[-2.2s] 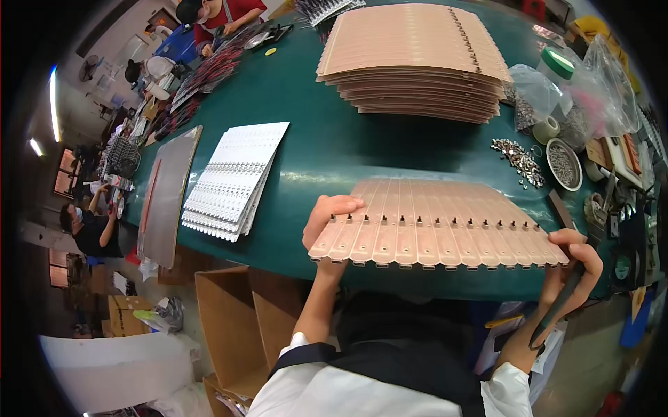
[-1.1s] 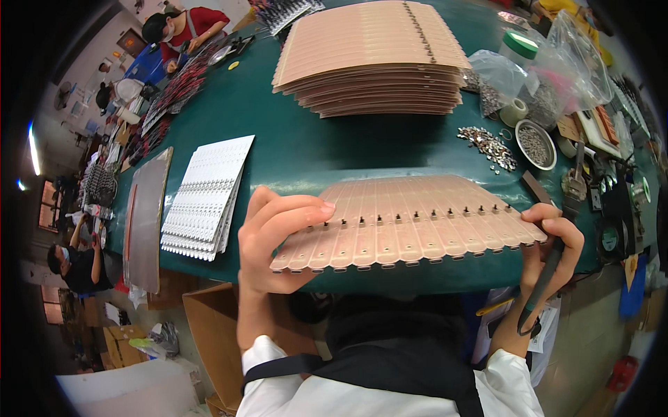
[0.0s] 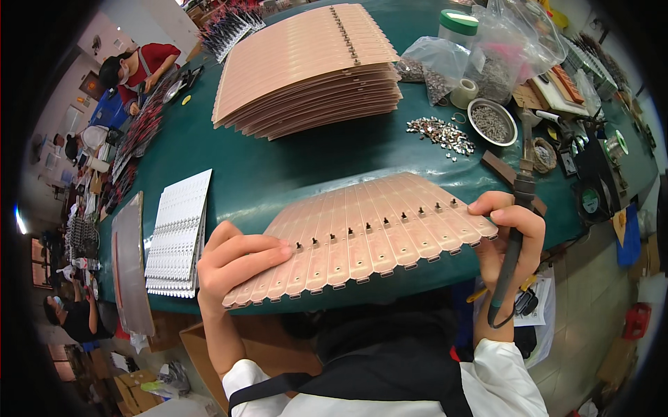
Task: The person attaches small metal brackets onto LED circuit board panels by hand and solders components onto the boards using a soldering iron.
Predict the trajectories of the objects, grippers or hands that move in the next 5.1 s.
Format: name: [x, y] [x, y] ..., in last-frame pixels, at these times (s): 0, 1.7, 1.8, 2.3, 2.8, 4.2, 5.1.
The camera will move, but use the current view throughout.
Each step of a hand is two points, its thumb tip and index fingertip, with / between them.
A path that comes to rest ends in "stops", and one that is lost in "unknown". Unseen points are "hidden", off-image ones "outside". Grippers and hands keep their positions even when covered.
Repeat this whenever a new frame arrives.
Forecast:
LED circuit board panel: [365, 223] [385, 143] [384, 143] [388, 145] [366, 148] [166, 213] [161, 242]
soldering iron: [519, 224] [386, 281] [387, 280] [386, 274] [417, 261] [471, 188] [470, 183]
left hand: [289, 274]/[287, 247] [305, 224]/[295, 197] [307, 224]/[296, 197] [306, 225]/[295, 196] [292, 213]/[290, 195] [148, 249]/[147, 243] [171, 260]/[174, 254]
right hand: [464, 235]/[498, 211] [383, 293]/[383, 276] [383, 290]/[383, 273] [383, 286]/[385, 266] [420, 287]/[425, 249] [482, 211]/[481, 187] [481, 206]/[481, 185]

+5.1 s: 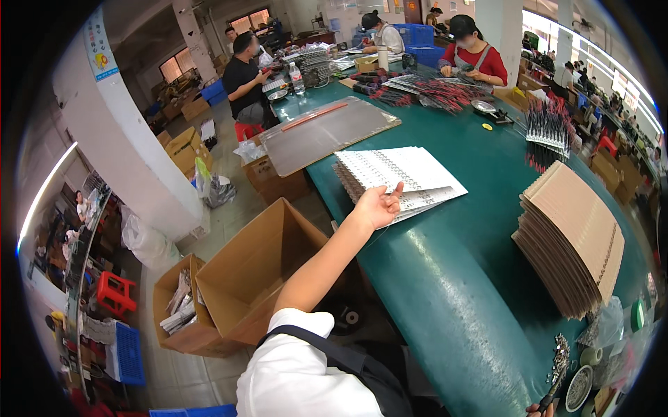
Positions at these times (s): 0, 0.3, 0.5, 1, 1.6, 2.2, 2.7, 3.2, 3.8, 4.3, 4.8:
LED circuit board panel: [397, 169] [407, 177] stops
LED circuit board panel: [577, 219] [577, 219] [577, 219] [586, 220] [605, 213] [486, 287] [476, 352] [501, 346] [507, 339] [525, 324] [529, 322]
soldering iron: [550, 396] [567, 403] [589, 398] [612, 313] [618, 331] [561, 410] outside outside outside outside outside
left hand: [384, 185]/[392, 187] [393, 204]/[407, 210] [461, 229]/[462, 251] [536, 189]/[534, 183] [538, 173]/[542, 168] [405, 195]/[423, 185] [439, 252]/[452, 259] [470, 255]/[473, 271] [450, 296]/[468, 280] [465, 290]/[480, 283] [474, 286]/[480, 282]
right hand: [538, 413]/[550, 404] [556, 416]/[575, 401] [605, 375]/[601, 370] [614, 289]/[616, 298] [620, 303]/[625, 308] [564, 381]/[592, 379] outside/[534, 414] outside/[536, 416] [533, 415]/outside [550, 407]/[560, 407] [554, 404]/[564, 403]

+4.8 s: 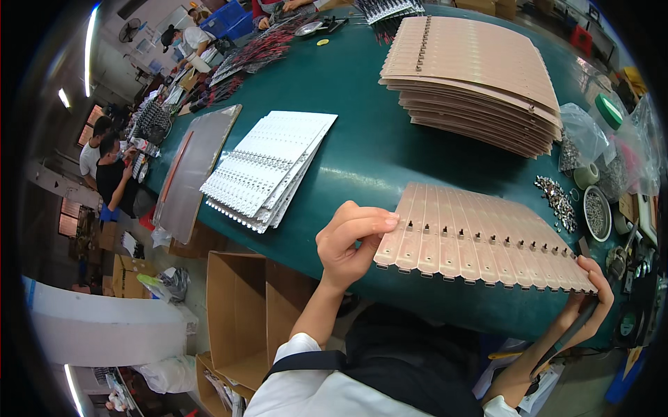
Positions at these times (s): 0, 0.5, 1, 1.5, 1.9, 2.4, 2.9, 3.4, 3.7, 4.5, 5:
LED circuit board panel: [482, 234] [480, 234] [482, 233] [479, 235] [480, 235] [480, 236] [480, 242] [485, 241] [484, 242] [496, 244] [491, 243]
soldering iron: [587, 311] [587, 313] [586, 313] [583, 314] [587, 309] [589, 303] [587, 300] [588, 296] [586, 299] [581, 300] [574, 261]
left hand: [390, 227]/[390, 222] [405, 235]/[405, 212] [413, 237]/[411, 219] [413, 244]/[415, 218] [418, 250]/[420, 224] [402, 268]/[397, 211] [401, 257]/[439, 240] [391, 247]/[438, 240] [389, 260]/[439, 237] [433, 260]/[478, 250] [433, 258]/[478, 247]
right hand: [581, 283]/[593, 272] [580, 286]/[591, 275] [578, 283]/[589, 276] [572, 285]/[586, 279] [571, 286]/[586, 280] [561, 288]/[580, 281] [554, 292]/[573, 285] [550, 290]/[569, 286] [544, 292]/[567, 289] [538, 295]/[561, 291] [522, 290]/[558, 276]

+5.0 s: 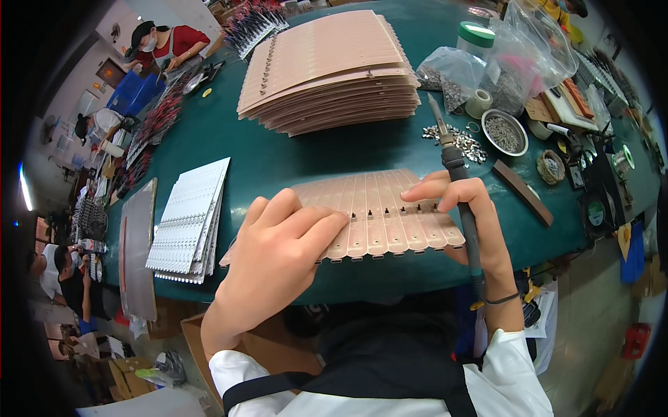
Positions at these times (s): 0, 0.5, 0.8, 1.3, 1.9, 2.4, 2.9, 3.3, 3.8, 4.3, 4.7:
LED circuit board panel: [355, 210] [353, 208] [354, 207] [351, 206] [346, 209] [347, 210] [376, 221] [341, 229] [323, 238] [256, 238] [307, 154]
soldering iron: [460, 186] [449, 186] [456, 175] [480, 179] [453, 181] [428, 171] [454, 197] [445, 187] [444, 198] hidden hidden
right hand: [418, 238]/[446, 207] [417, 237]/[432, 203] [420, 231]/[438, 199] [442, 220]/[459, 202] [428, 246]/[449, 215] [422, 247]/[435, 206] [423, 218]/[434, 195] [444, 241]/[443, 210] [433, 252]/[432, 216] [486, 193]/[504, 183] [438, 216]/[452, 219]

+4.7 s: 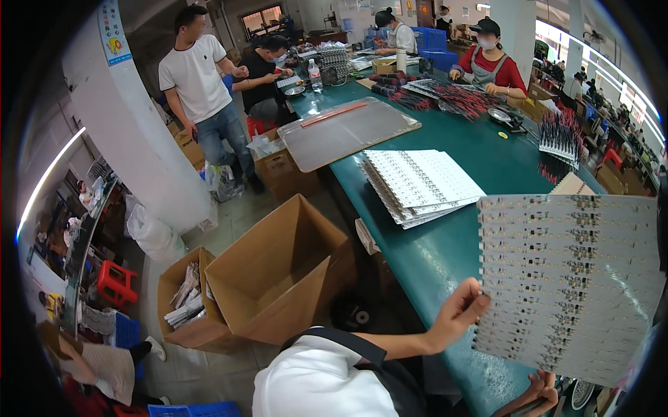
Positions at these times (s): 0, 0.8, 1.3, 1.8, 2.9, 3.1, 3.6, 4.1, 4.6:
LED circuit board panel: [569, 287] [572, 300] [569, 332] [502, 352] [503, 336] stops
soldering iron: hidden outside outside outside [526, 387] [527, 387] [511, 373] [471, 355] [470, 354]
thin solder wire: hidden hidden hidden hidden hidden hidden [454, 298] [462, 308] [462, 313]
left hand: [484, 297]/[478, 302] [494, 327]/[491, 332] [472, 381]/[484, 369] [461, 307]/[468, 310] [476, 303]/[485, 292] [477, 305]/[482, 293] [471, 279]/[476, 281] [463, 305]/[464, 303] [461, 315]/[464, 312]
right hand: [540, 380]/[543, 389] [543, 392]/[544, 405] outside outside [523, 376]/[531, 376] [522, 376]/[534, 374] [500, 376]/[510, 366] [466, 356]/[475, 347] [464, 354]/[474, 343]

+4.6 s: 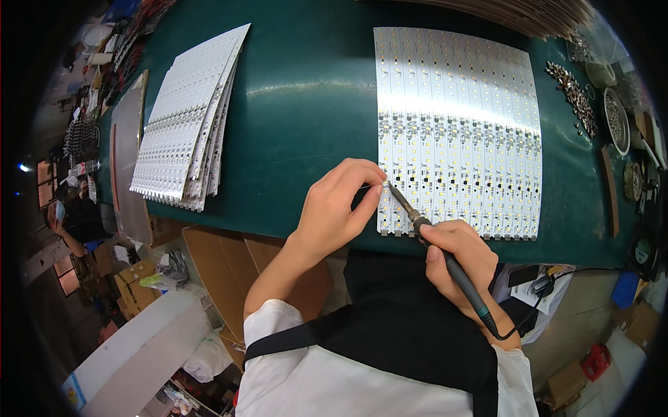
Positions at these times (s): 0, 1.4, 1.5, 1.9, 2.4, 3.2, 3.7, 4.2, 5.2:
soldering iron: [438, 242] [448, 245] [448, 246] [466, 247] [460, 246] [473, 246] [488, 251] [643, 227] [501, 224]
thin solder wire: [374, 185] hidden hidden [401, 182] hidden hidden hidden hidden hidden
left hand: [375, 187]/[374, 182] [389, 187]/[390, 184] [389, 188]/[391, 185] [388, 186]/[385, 180] [403, 188]/[406, 183] [416, 189]/[418, 184] [423, 190]/[428, 184] [413, 197]/[417, 182] [466, 244]/[465, 236]
right hand: [430, 243]/[428, 227] [442, 245]/[440, 231] [441, 246]/[438, 230] [458, 250]/[456, 235] [454, 248]/[452, 233] [468, 247]/[467, 233] [482, 250]/[483, 236] [639, 232]/[642, 222] [473, 241]/[489, 234]

